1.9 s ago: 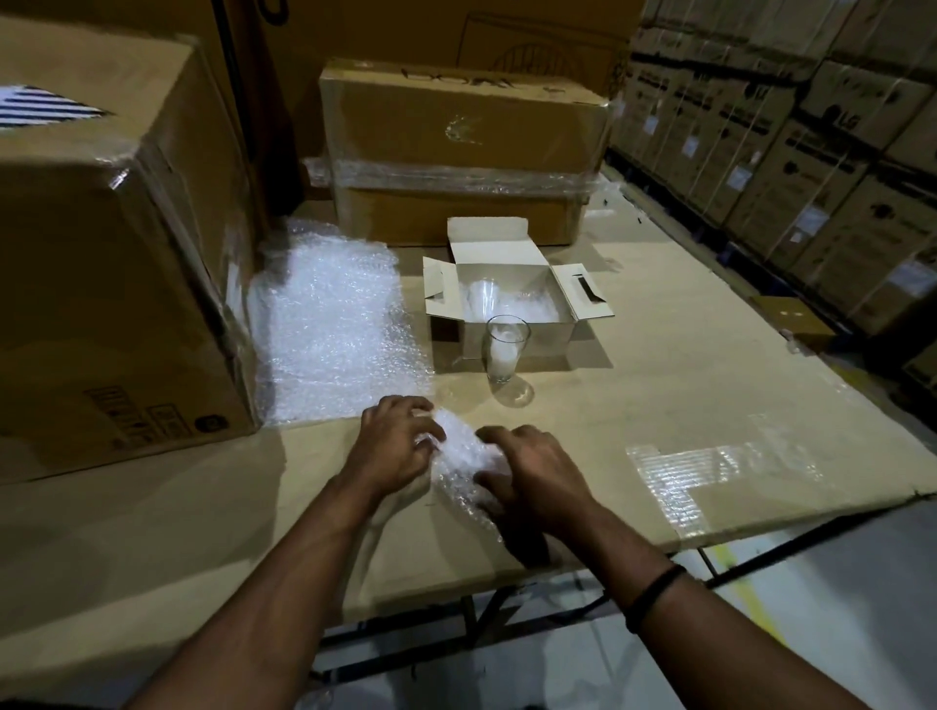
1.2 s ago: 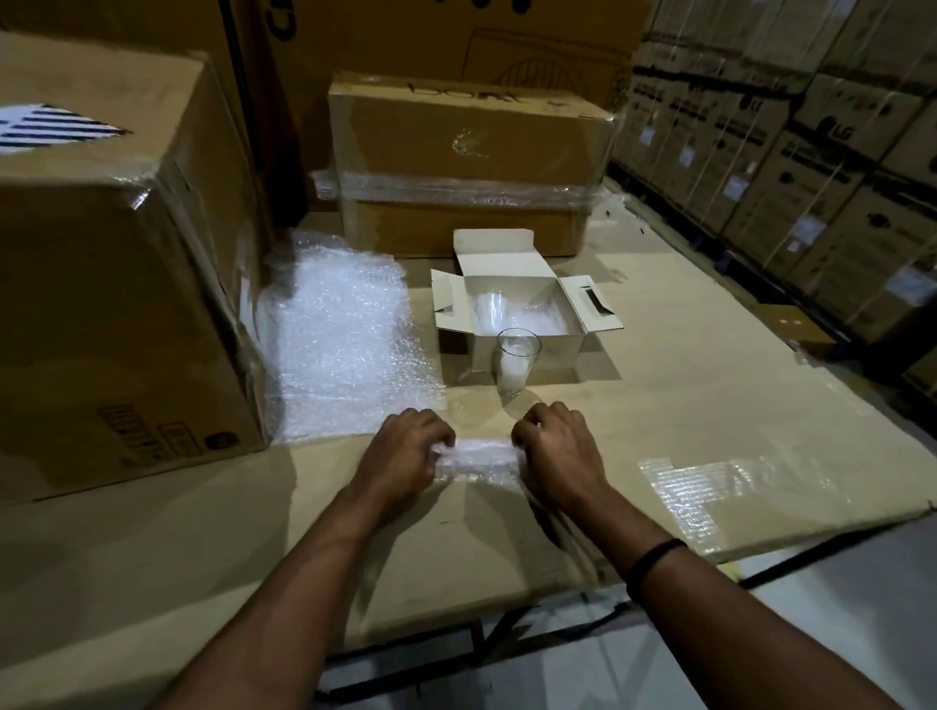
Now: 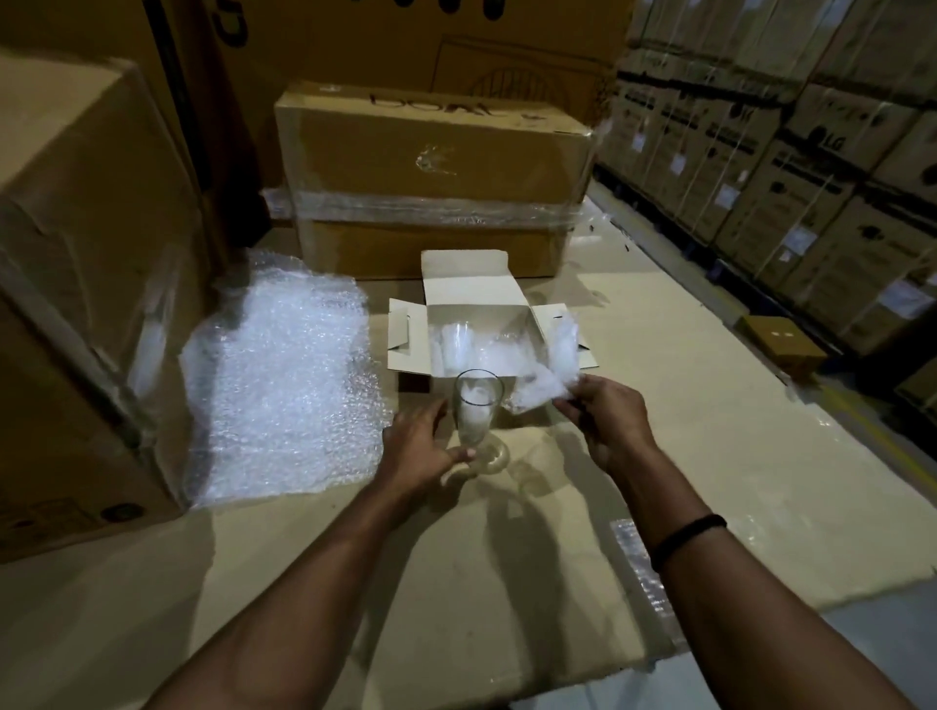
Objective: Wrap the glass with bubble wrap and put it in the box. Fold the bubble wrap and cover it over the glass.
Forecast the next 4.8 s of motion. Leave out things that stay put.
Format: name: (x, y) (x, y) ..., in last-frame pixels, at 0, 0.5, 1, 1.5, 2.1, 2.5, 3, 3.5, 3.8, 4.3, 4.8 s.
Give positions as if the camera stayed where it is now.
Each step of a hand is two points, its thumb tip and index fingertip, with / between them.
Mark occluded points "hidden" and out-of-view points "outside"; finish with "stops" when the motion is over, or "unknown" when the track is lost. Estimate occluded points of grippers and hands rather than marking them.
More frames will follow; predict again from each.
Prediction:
clear drinking glass: (476, 405) (475, 407) (475, 406) (472, 403) (475, 404) (476, 404) (503, 352) (508, 354) (510, 353) (497, 354) (510, 355)
small bubble wrap sheet: (548, 373) (466, 372) (469, 378) (472, 398) (475, 399) (476, 400) (507, 346) (510, 352) (512, 350) hidden hidden
left hand: (481, 452)/(450, 403) (486, 431)/(463, 403) (485, 428)/(465, 405) (485, 427)/(463, 401) (485, 430)/(465, 399) (484, 432)/(466, 401) (409, 410)/(416, 391) (434, 424)/(428, 398) (435, 426)/(429, 401) (414, 419)/(416, 397) (320, 441)/(314, 425)
right hand: (566, 394)/(565, 381) (496, 381)/(479, 380) (472, 388)/(474, 359) (492, 390)/(488, 397) (504, 392)/(459, 377) (494, 400)/(464, 369) (504, 363)/(515, 309) (541, 353)/(498, 338) (517, 362)/(505, 341) (493, 355)/(492, 337) (412, 465)/(425, 433)

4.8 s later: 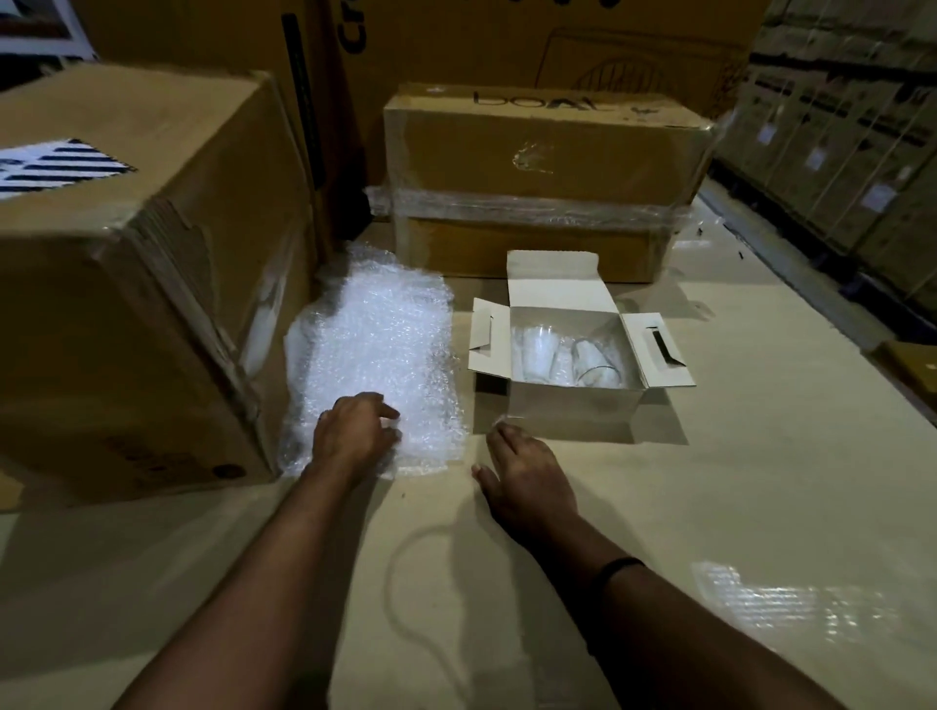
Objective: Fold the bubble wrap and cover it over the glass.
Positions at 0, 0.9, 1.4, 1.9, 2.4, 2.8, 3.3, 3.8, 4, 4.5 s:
bubble wrap sheet: hidden (379, 374) (365, 390) (417, 476) (546, 504) (523, 516) (531, 505) (521, 512) (520, 528) (519, 522)
left hand: (395, 431)/(391, 415) (371, 401)/(365, 380) (381, 435)/(390, 432) (424, 549)/(418, 541) (522, 534)/(519, 483) (473, 510)/(463, 460) (481, 519)/(492, 482) (462, 512)/(482, 467) (457, 525)/(468, 517) (483, 525)/(489, 475)
right hand: (480, 467)/(496, 437) (427, 449)/(433, 427) (443, 425)/(436, 409) (492, 437)/(489, 420) (642, 477)/(650, 477) (581, 571)/(560, 521) (563, 520)/(589, 479) (596, 535)/(580, 523) (583, 555)/(576, 542) (586, 533)/(572, 507)

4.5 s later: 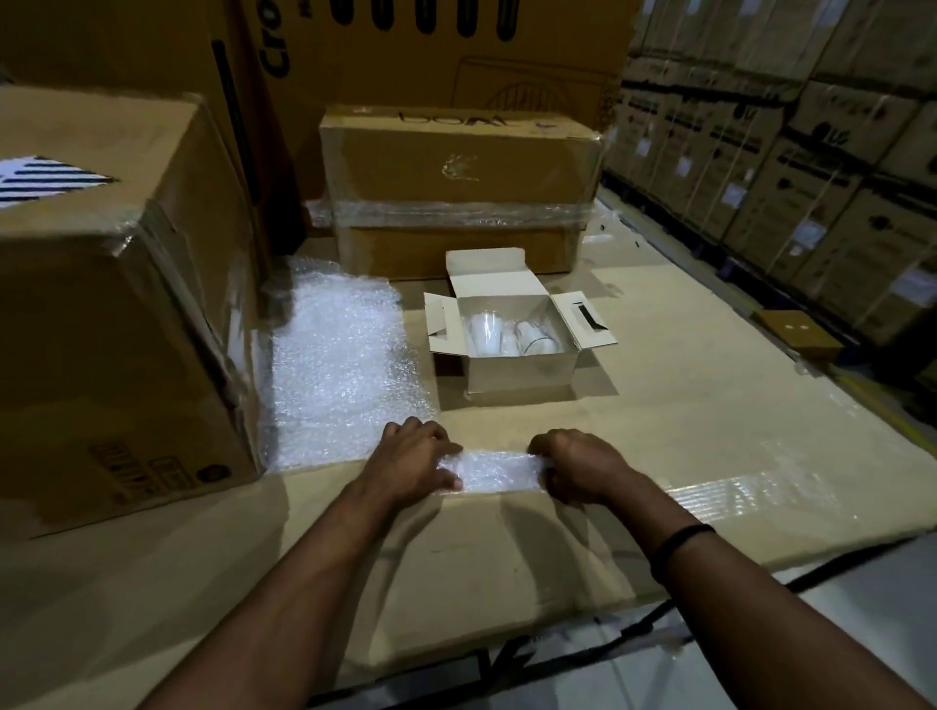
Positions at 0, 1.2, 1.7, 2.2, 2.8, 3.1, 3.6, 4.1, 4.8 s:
bubble wrap sheet: (495, 471) (505, 302) (511, 306) (510, 311) (507, 313) (504, 313) (507, 314) (507, 314) hidden
bubble wrap sheet: hidden hidden hidden hidden hidden hidden hidden (350, 358) (385, 405)
left hand: (464, 481)/(462, 441) (471, 302)/(472, 300) (483, 301)/(473, 295) (479, 304)/(481, 297) (480, 302)/(475, 304) (474, 310)/(479, 304) (378, 405)/(373, 387) (343, 371)/(346, 375) (413, 453)/(413, 446)
right hand: (551, 471)/(536, 455) (545, 307)/(538, 305) (552, 303)/(535, 303) (544, 303)/(532, 304) (529, 300)/(530, 308) (510, 288)/(523, 307) (478, 385)/(475, 384) (439, 429)/(442, 407) (442, 383)/(444, 399)

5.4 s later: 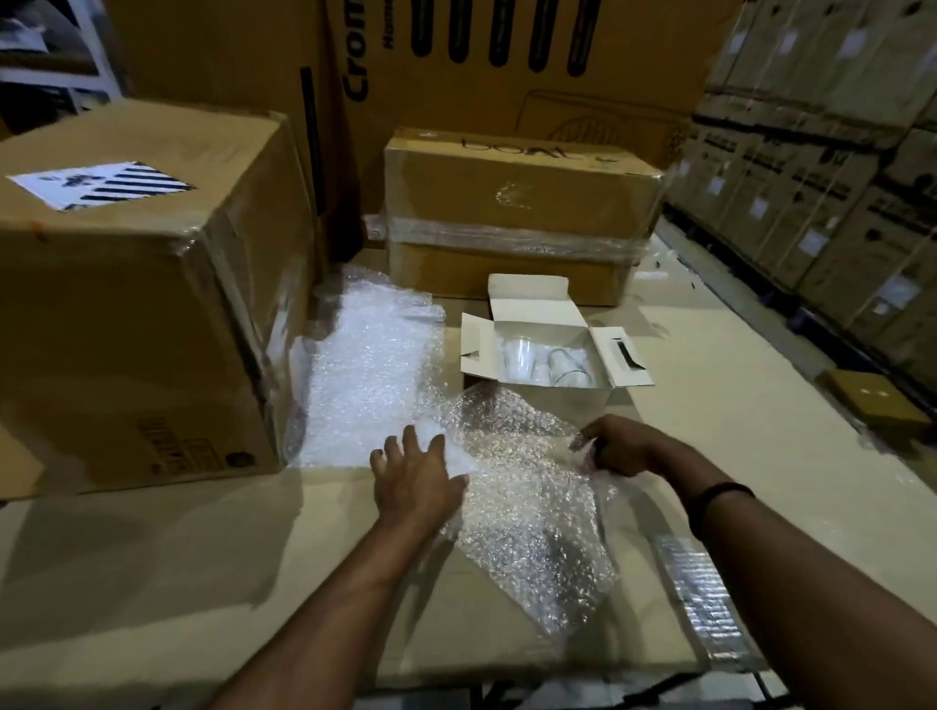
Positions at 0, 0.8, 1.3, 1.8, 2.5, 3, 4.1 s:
bubble wrap sheet: (524, 498) (530, 508) (491, 503) (540, 545) (527, 503) (523, 515) (522, 494)
left hand: (465, 473)/(439, 437) (436, 426)/(451, 421) (380, 426)/(398, 415) (464, 471)/(484, 445) (425, 479)/(450, 463) (455, 514)/(478, 501) (456, 478)/(466, 439)
right hand: (609, 461)/(579, 451) (546, 458)/(542, 438) (540, 486)/(547, 438) (539, 386)/(537, 413) (598, 444)/(584, 432) (555, 487)/(562, 446) (556, 480)/(543, 421)

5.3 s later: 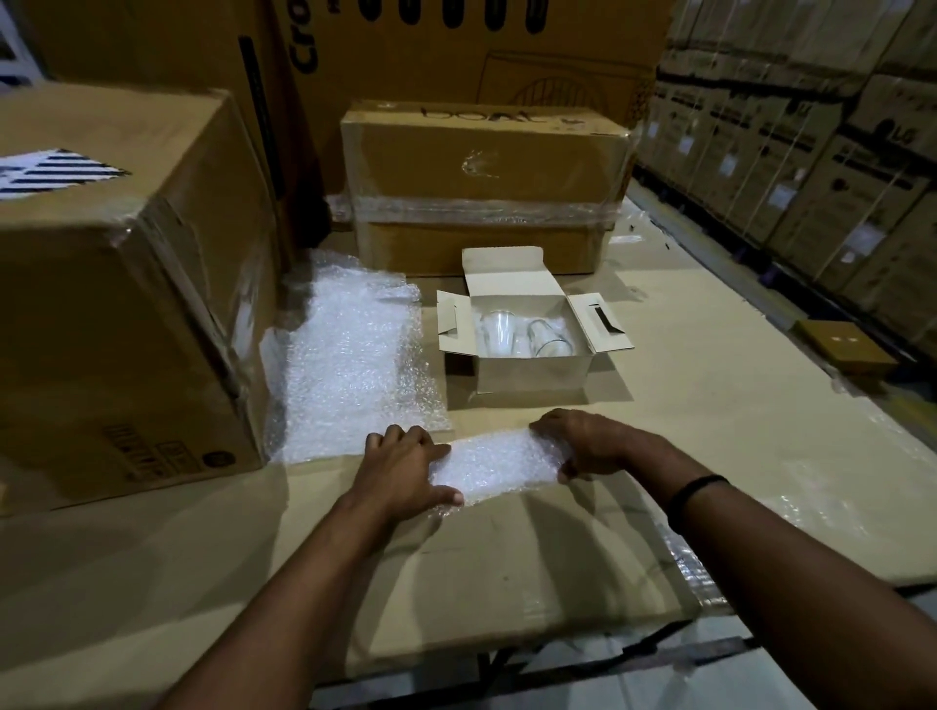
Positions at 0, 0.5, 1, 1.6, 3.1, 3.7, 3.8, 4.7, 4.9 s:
bubble wrap sheet: (498, 464) (512, 427) (540, 336) (541, 348) (532, 355) (536, 356) (536, 357) hidden hidden
left hand: (468, 495)/(450, 444) (446, 439)/(458, 417) (472, 351)/(499, 326) (520, 353)/(510, 356) (494, 364)/(498, 355) (500, 342)/(483, 355) (501, 338)/(477, 356) (374, 399)/(379, 378) (373, 419)/(373, 396)
right hand: (564, 478)/(537, 424) (572, 431)/(563, 411) (622, 333)/(591, 318) (586, 327)/(564, 335) (591, 340)/(569, 353) (597, 347)/(581, 354) (596, 348)/(588, 356) (437, 410)/(430, 384) (431, 419)/(422, 412)

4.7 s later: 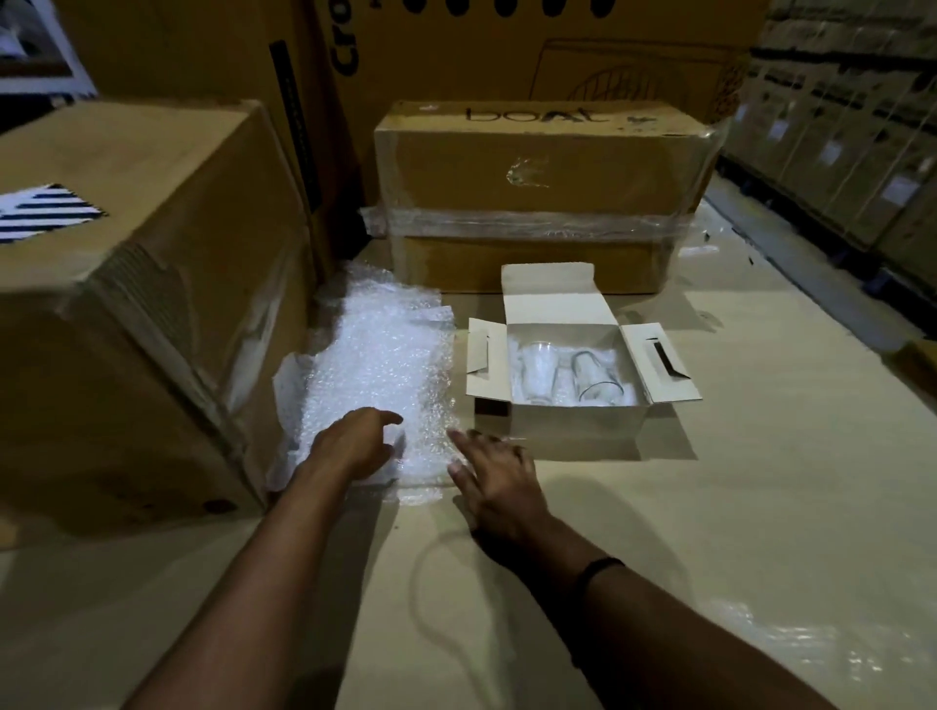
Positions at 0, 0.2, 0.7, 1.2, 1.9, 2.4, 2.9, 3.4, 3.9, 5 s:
bubble wrap sheet: hidden hidden (375, 396) (397, 479) (567, 569) (594, 553) (560, 576) (551, 566) (537, 573) (563, 562)
left hand: (390, 444)/(399, 417) (388, 466)/(391, 438) (330, 413)/(355, 377) (451, 574)/(464, 562) (553, 565)/(540, 464) (566, 560)/(554, 498) (513, 494)/(490, 495) (517, 476)/(515, 478) (489, 478)/(488, 482) (514, 533)/(498, 497)
right hand: (455, 469)/(451, 434) (449, 477)/(443, 462) (448, 483)/(446, 463) (455, 453)/(470, 457) (632, 491)/(613, 469) (678, 475)/(648, 467) (614, 572)/(576, 514) (606, 649)/(551, 572) (601, 607)/(563, 586) (611, 571)/(636, 550)

